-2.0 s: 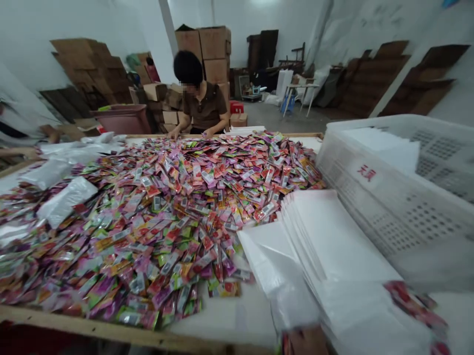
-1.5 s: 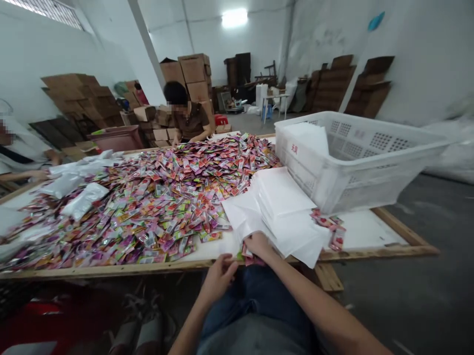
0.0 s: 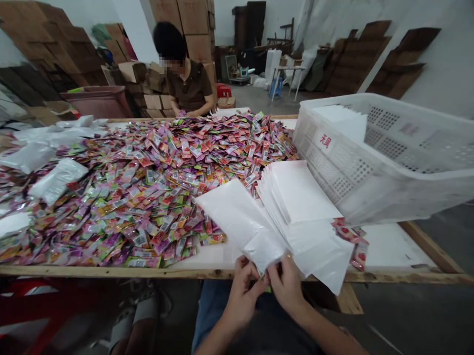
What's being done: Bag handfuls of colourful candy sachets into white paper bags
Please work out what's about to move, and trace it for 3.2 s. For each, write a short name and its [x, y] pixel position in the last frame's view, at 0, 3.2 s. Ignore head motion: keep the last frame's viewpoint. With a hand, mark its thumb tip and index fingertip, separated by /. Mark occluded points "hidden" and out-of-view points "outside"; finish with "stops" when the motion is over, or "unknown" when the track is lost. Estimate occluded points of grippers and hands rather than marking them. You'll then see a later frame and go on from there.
white paper bag: [243, 225] [262, 258]
left hand: [267, 280]/[257, 285] [258, 299]/[260, 292]
right hand: [269, 261]/[266, 264] [263, 295]/[253, 285]

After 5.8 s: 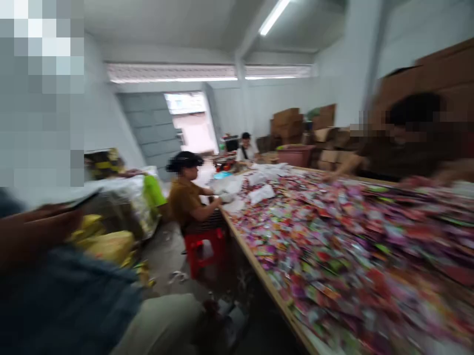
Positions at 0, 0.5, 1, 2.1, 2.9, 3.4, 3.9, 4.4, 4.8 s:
handful of colourful candy sachets: hidden hidden hidden hidden hidden hidden [334, 289] [333, 278] [372, 300]

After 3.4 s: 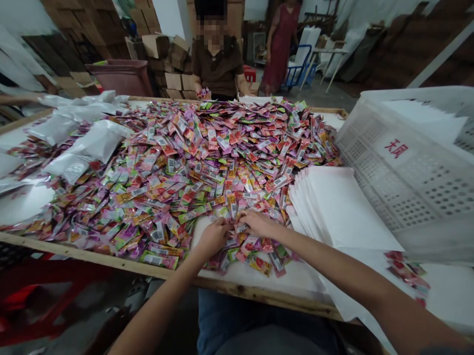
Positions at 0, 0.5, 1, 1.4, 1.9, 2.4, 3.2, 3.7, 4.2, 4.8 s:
handful of colourful candy sachets: hidden [203, 221] [199, 212] [226, 202] [211, 215] [197, 213] [186, 232] [190, 231] [221, 253] [238, 269]
left hand: [227, 233]/[233, 231] [216, 227]/[219, 215] [210, 209]/[213, 215] [234, 204]/[229, 203] [209, 223]/[218, 222] [210, 221]/[209, 207] [202, 236]/[194, 242] [198, 232]/[197, 233] [227, 262]/[218, 253] [231, 269]/[238, 252]
right hand: [244, 230]/[238, 229] [243, 222]/[243, 220] [268, 217]/[262, 214] [260, 213]/[254, 206] [233, 218]/[243, 214] [256, 209]/[252, 193] [230, 214]/[237, 207] [234, 187]/[239, 183] [253, 220]/[254, 209] [275, 212]/[276, 204]

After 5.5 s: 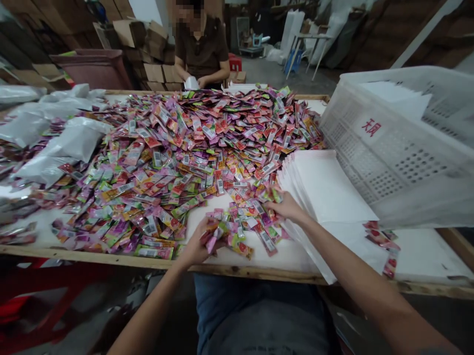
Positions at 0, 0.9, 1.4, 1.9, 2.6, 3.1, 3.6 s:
handful of colourful candy sachets: [216, 234] [245, 255] [225, 245] [187, 181] [198, 217] [290, 231] [349, 274]
left hand: [222, 240]/[223, 230] [241, 261]/[245, 252] [231, 251]/[229, 236] [184, 187]/[182, 186] [203, 209]/[214, 214] [302, 244]/[290, 234] [352, 311]/[329, 236]
right hand: [265, 206]/[266, 201] [238, 193]/[240, 187] [251, 193]/[255, 188] [247, 184]/[240, 177] [253, 188]/[253, 191] [298, 249]/[295, 233] outside/[348, 295]

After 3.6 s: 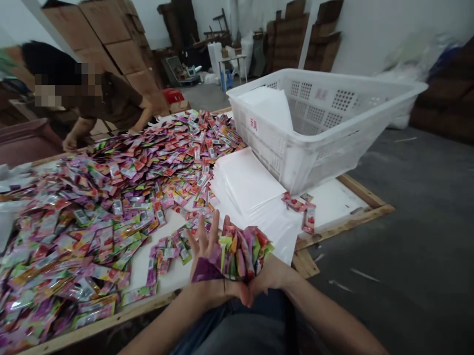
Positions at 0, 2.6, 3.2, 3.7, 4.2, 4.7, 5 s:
white paper bag: hidden [189, 199] [178, 240] [156, 254] [159, 250] [162, 225] [159, 227]
handful of colourful candy sachets: [238, 252] hidden hidden [216, 243] [212, 245] [213, 242] [210, 240]
left hand: [253, 282]/[232, 225] [183, 217]/[193, 210] [196, 251]/[202, 248] [198, 246]/[199, 251] [198, 240]/[199, 249] [199, 234]/[204, 228] [198, 233]/[203, 233]

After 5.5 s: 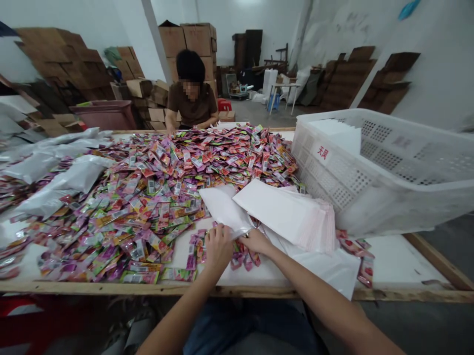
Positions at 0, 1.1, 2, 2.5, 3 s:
white paper bag: [224, 210] [222, 218] [235, 229] [243, 235] [240, 243]
handful of colourful candy sachets: [244, 251] [245, 258] [261, 264] [270, 268] [267, 285]
left hand: [229, 237]/[229, 232] [229, 255]/[220, 233] unknown

